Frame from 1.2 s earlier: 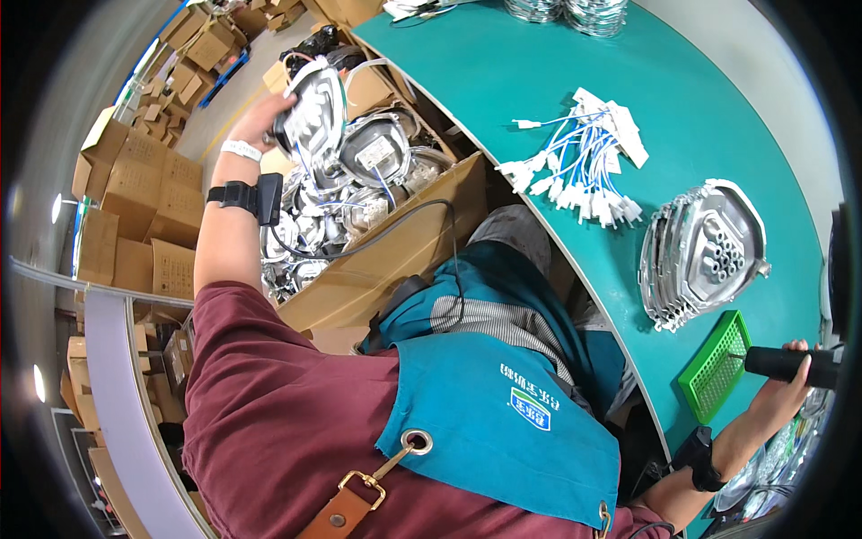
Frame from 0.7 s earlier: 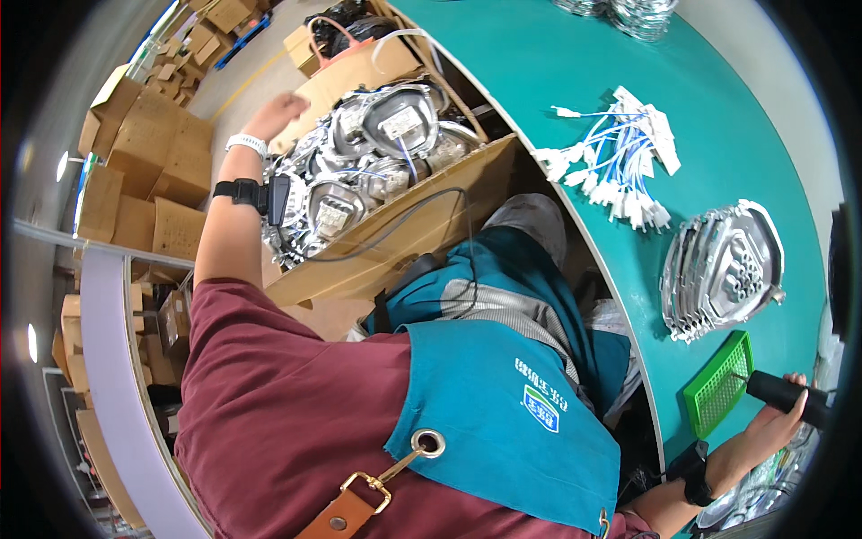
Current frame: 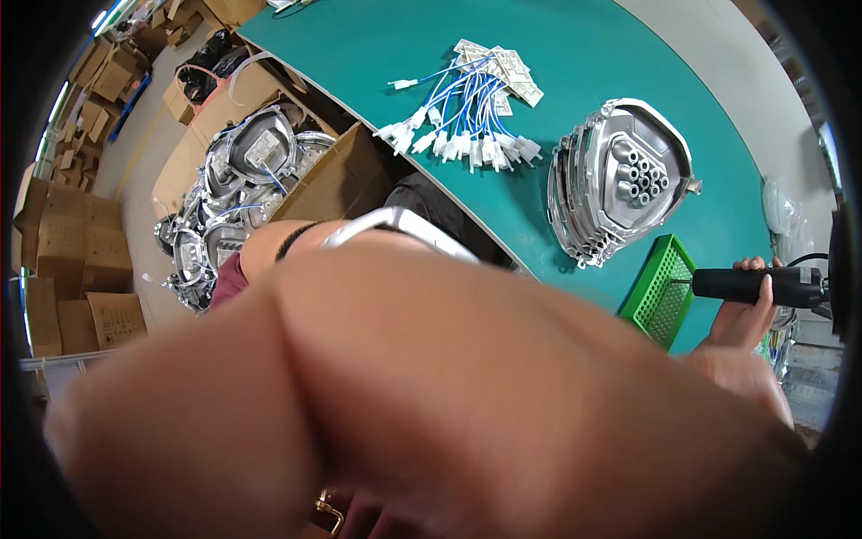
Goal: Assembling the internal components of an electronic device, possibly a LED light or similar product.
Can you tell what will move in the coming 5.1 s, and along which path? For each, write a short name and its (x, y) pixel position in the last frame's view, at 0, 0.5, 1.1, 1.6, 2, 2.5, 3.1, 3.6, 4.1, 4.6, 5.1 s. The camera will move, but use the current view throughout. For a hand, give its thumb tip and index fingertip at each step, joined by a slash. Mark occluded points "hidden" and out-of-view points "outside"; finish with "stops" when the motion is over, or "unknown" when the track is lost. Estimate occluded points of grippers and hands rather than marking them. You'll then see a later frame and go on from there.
black electric screwdriver: (754, 286) (754, 296) (753, 291) (755, 289) (766, 288) (757, 246) (754, 258) (760, 279) (765, 289) (758, 300) (717, 293)
left hand: (466, 528)/outside (535, 497)/(659, 490) (620, 465)/(764, 407) unknown
right hand: (765, 276)/(771, 256) (763, 289)/(772, 268) (760, 282)/(770, 260) (759, 279)/(772, 258) (748, 255)/(763, 247) (743, 253)/(767, 247) (740, 255)/(755, 253) (752, 275)/(766, 252) (759, 284)/(770, 263) (770, 276)/(770, 277) (741, 275)/(770, 250)

